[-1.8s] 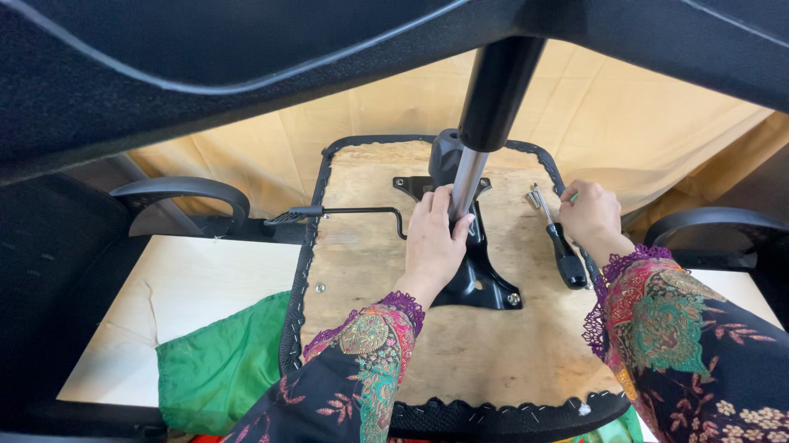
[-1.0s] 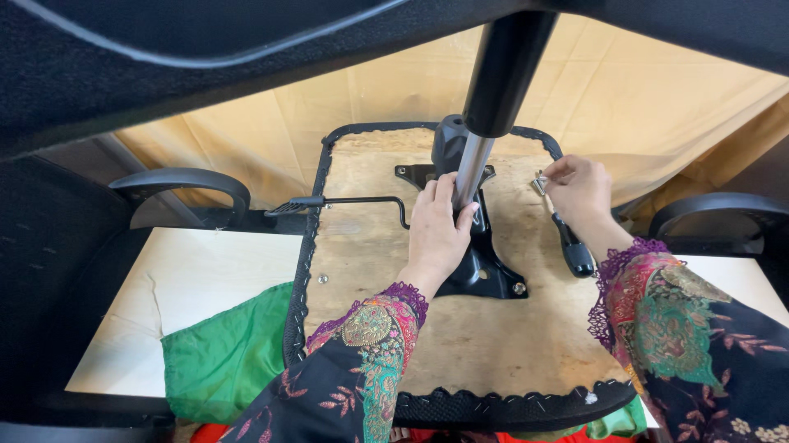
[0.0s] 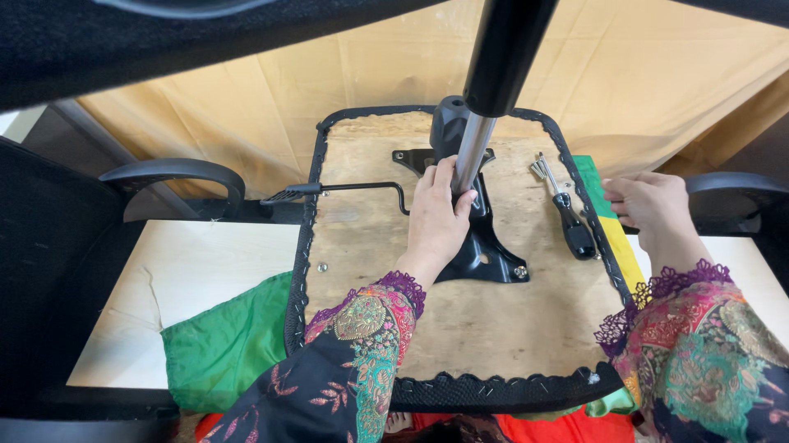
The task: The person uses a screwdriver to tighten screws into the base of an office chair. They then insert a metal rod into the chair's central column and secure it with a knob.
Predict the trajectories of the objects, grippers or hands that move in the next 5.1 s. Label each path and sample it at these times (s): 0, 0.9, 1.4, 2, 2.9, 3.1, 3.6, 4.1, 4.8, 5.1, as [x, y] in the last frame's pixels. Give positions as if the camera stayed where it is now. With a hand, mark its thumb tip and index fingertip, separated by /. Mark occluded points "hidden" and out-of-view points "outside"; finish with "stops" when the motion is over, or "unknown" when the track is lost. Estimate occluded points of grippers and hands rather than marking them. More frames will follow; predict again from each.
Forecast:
black-handled screwdriver: [568, 218] [595, 217] [574, 232] [461, 228] [422, 225] [425, 223] [400, 219] [391, 223] [396, 233] [401, 238]
left hand: [474, 193]/[459, 158] [417, 217]/[433, 179] [435, 247]/[424, 215] [438, 287]/[421, 242] [426, 286]/[416, 244] [424, 285]/[414, 254] [420, 276]/[408, 267] [419, 278]/[407, 269] stops
right hand: [609, 184]/[609, 187] [616, 212]/[633, 209] [658, 164]/[703, 149] [504, 169]/[535, 136] [435, 203]/[464, 156] [430, 202]/[455, 152] [403, 228]/[412, 165] [387, 220]/[390, 171] [410, 197]/[396, 179] [400, 209]/[393, 186]

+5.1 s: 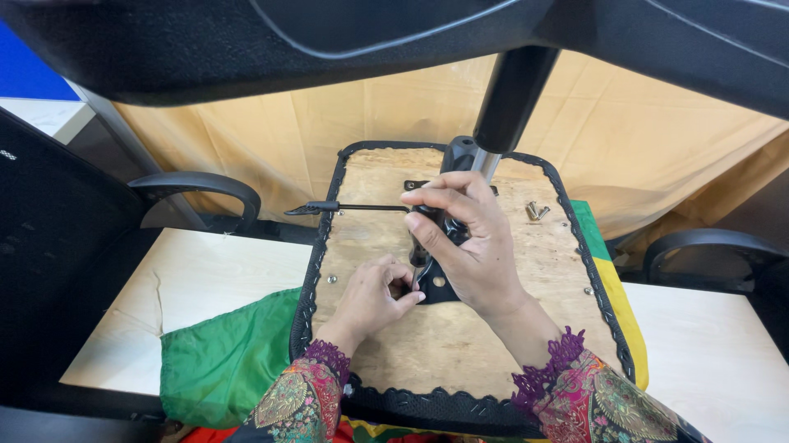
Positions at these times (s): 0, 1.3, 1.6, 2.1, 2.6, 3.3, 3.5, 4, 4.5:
right hand: [416, 223]/[411, 202] [406, 221]/[410, 203] [430, 213]/[414, 197] [428, 206]/[414, 194] [431, 213]/[424, 197] [428, 216]/[424, 202] [425, 213]/[418, 200] [428, 213]/[420, 201] [423, 219]/[415, 208]

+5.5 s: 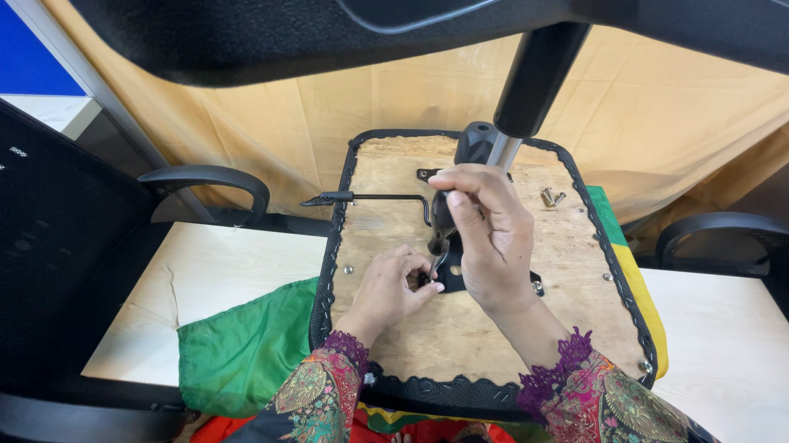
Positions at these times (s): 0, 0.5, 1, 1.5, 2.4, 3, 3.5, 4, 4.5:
right hand: [452, 195]/[440, 186] [447, 195]/[430, 186] [451, 189]/[435, 181] [457, 192]/[439, 182] [436, 197]/[432, 186] [451, 188]/[438, 178] [455, 197]/[436, 184] [449, 191]/[437, 182] [451, 188]/[436, 177]

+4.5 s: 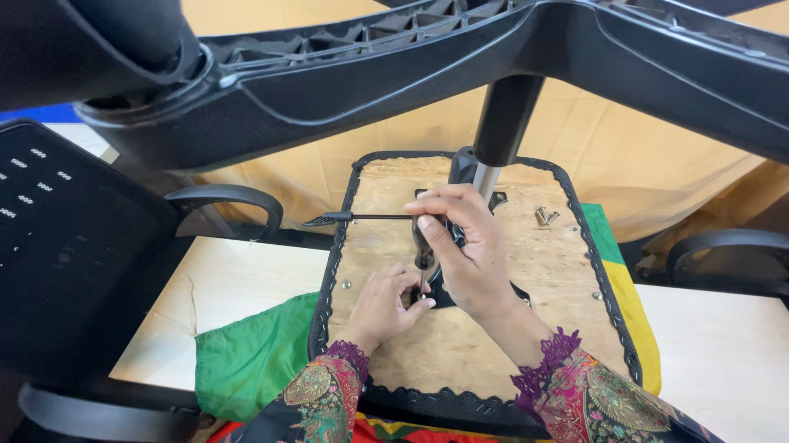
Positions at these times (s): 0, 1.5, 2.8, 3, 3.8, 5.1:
black-handled screwdriver: [423, 242] [430, 259] [414, 256] [407, 258] [411, 257] [414, 251]
right hand: [427, 222]/[413, 212] [412, 257]/[412, 238] [398, 252]/[386, 240] [407, 238]/[393, 231] [394, 255]/[393, 244] [419, 238]/[399, 226]

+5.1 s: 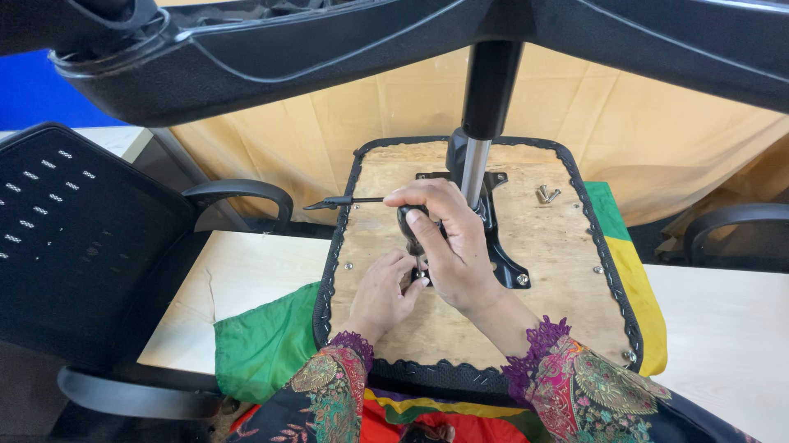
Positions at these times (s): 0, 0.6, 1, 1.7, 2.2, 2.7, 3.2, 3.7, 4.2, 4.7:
right hand: [415, 217]/[396, 206] [415, 214]/[400, 201] [393, 229]/[396, 212] [399, 223]/[391, 213] [392, 228]/[387, 216] [394, 227]/[395, 216] [399, 227]/[400, 213] [408, 223]/[400, 213] [406, 226]/[398, 212] [414, 217]/[404, 206]

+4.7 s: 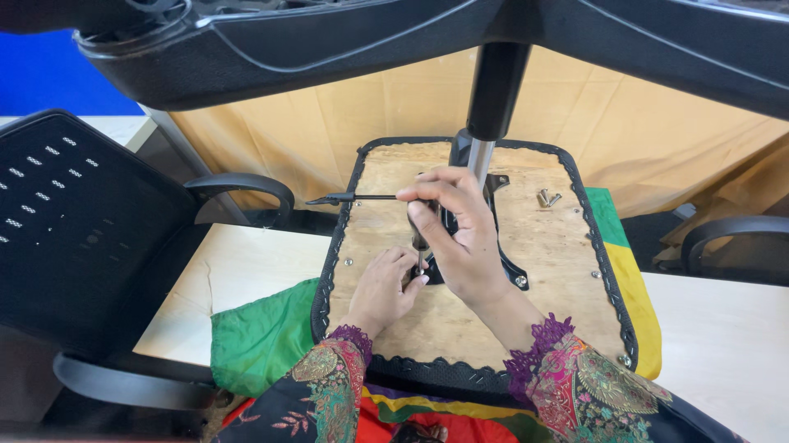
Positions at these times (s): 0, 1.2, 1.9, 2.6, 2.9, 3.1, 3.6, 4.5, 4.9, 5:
silver screw: [419, 271] [419, 272] [421, 275] [421, 274] [421, 274] [422, 275] [421, 274] [409, 280] stops
right hand: [416, 210]/[407, 199] [401, 211]/[406, 197] [434, 203]/[418, 193] [435, 206]/[418, 192] [409, 216]/[407, 203] [424, 210]/[406, 203] [417, 213]/[399, 201] [415, 216]/[421, 202] [411, 215]/[404, 203] [397, 218]/[400, 204]

